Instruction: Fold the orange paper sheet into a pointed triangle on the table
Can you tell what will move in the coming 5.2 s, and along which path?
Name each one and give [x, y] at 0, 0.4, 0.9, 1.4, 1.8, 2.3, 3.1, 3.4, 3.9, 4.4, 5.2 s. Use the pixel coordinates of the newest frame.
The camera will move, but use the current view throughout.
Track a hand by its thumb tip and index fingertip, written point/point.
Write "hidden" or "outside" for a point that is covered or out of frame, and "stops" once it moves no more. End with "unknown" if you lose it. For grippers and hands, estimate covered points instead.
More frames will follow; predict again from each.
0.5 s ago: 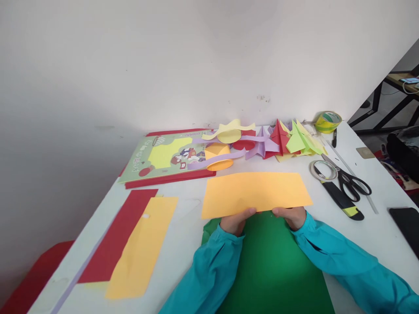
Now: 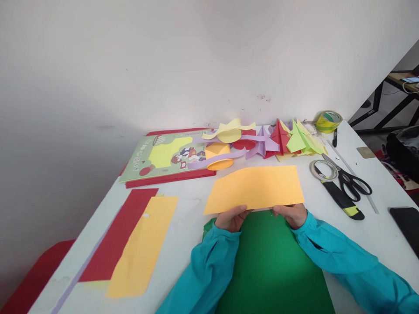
large folded orange paper sheet: [255, 188] [257, 189] [250, 186] [250, 184] [251, 184] [248, 182] [247, 182] [250, 183] [263, 195] [266, 194] [272, 187]
left hand: [248, 205]/[247, 191] [248, 206]/[248, 188] [241, 203]/[237, 181] [238, 199]/[234, 179] [239, 199]/[232, 179] [236, 199]/[232, 180] [234, 198]/[228, 180] [240, 199]/[237, 184] [264, 212]/[265, 206] [266, 212]/[264, 194] [256, 205]/[251, 187]

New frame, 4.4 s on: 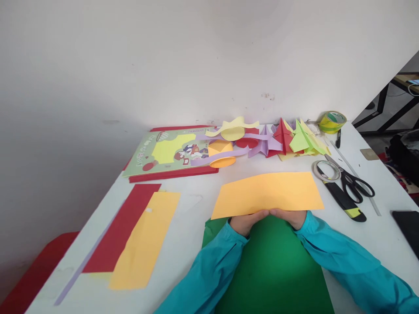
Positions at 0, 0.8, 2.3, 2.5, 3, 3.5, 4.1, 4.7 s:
large folded orange paper sheet: [268, 193] [274, 186] [277, 180] [278, 179] [277, 179] [280, 180] [278, 176] [279, 175]
left hand: [267, 211]/[266, 193] [258, 204]/[253, 185] [239, 192]/[238, 182] [238, 191]/[237, 182] [237, 191]/[235, 187] [251, 199]/[245, 196] [244, 193]/[239, 195] [240, 190]/[239, 190]
right hand: [272, 211]/[262, 194] [277, 204]/[274, 196] [285, 196]/[289, 193] [286, 194]/[288, 189] [286, 194]/[286, 189] [280, 194]/[284, 197] [283, 191]/[284, 191] [283, 191]/[285, 190]

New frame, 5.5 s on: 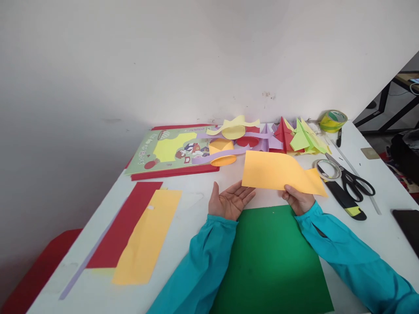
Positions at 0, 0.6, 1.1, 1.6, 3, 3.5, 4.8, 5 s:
large folded orange paper sheet: [282, 172] [282, 173] [280, 175] [280, 175] [282, 176] [278, 181] [280, 181] [283, 178]
left hand: [217, 180]/[243, 181] [231, 180]/[249, 183] [250, 195]/[249, 190] [248, 194]/[246, 187] [240, 195]/[241, 186] [256, 201]/[253, 191] [256, 202]/[253, 190] [252, 199]/[248, 191]
right hand: [286, 185]/[287, 179] [285, 186]/[286, 179] [284, 187]/[284, 178] [283, 188]/[284, 181] [286, 187]/[288, 177] [282, 193]/[286, 190] unknown

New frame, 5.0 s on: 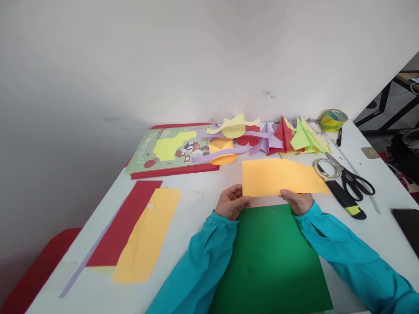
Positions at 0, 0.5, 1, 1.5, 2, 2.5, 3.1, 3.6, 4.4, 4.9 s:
large folded orange paper sheet: [283, 177] [284, 176] [280, 180] [281, 188] [284, 183] [285, 181] [286, 182] [280, 188] [270, 178] [263, 181]
left hand: [252, 198]/[249, 190] [247, 193]/[244, 187] [256, 199]/[257, 196] [269, 204]/[266, 205] [260, 200]/[258, 200] [251, 192]/[254, 198] [245, 189]/[257, 201] [270, 205]/[268, 209] [252, 193]/[252, 200] [257, 196]/[255, 201]
right hand: [280, 192]/[286, 193] [282, 190]/[285, 188] [278, 194]/[283, 195] [272, 206]/[266, 199] [275, 199]/[273, 187] [276, 198]/[274, 183] [276, 197]/[275, 183] [271, 206]/[265, 211] [278, 195]/[279, 194] [279, 195]/[281, 195]

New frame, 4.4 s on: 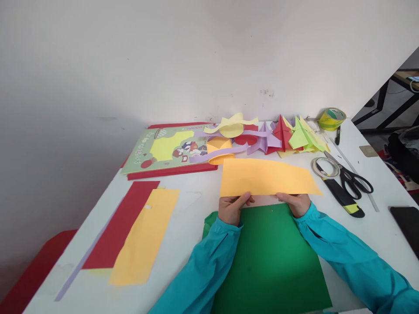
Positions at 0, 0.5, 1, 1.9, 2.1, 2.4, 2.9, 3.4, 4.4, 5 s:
large folded orange paper sheet: [268, 177] [261, 180] [260, 184] [244, 179] [244, 177] [245, 177] [252, 179] [254, 177] [262, 170] [259, 163]
left hand: [251, 193]/[250, 200] [255, 196]/[254, 200] [250, 192]/[249, 193] [244, 190]/[242, 193] [244, 189]/[241, 193] [243, 189]/[240, 189] [248, 191]/[245, 197] [235, 185]/[235, 188] [211, 182]/[218, 189] [213, 181]/[213, 183]
right hand: [277, 194]/[278, 194] [278, 194]/[280, 194] [277, 197]/[280, 196] [291, 180]/[290, 185] [297, 178]/[293, 183] [301, 175]/[293, 179] [296, 178]/[289, 179] [290, 178]/[290, 179] [307, 171]/[306, 172] [309, 173]/[309, 170]

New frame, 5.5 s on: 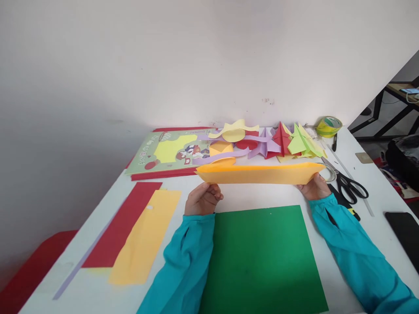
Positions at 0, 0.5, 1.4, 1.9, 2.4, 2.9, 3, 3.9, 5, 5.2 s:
large folded orange paper sheet: [260, 173] [262, 177] [268, 190] [267, 187] [263, 181] [256, 176] [256, 173] [260, 182] [275, 217] [279, 225]
left hand: [209, 182]/[214, 185] [208, 182]/[217, 183] [214, 184]/[220, 180] [213, 188]/[224, 184] [227, 185]/[224, 183] [220, 182]/[217, 181] [220, 182]/[218, 180] [226, 185]/[226, 182] unknown

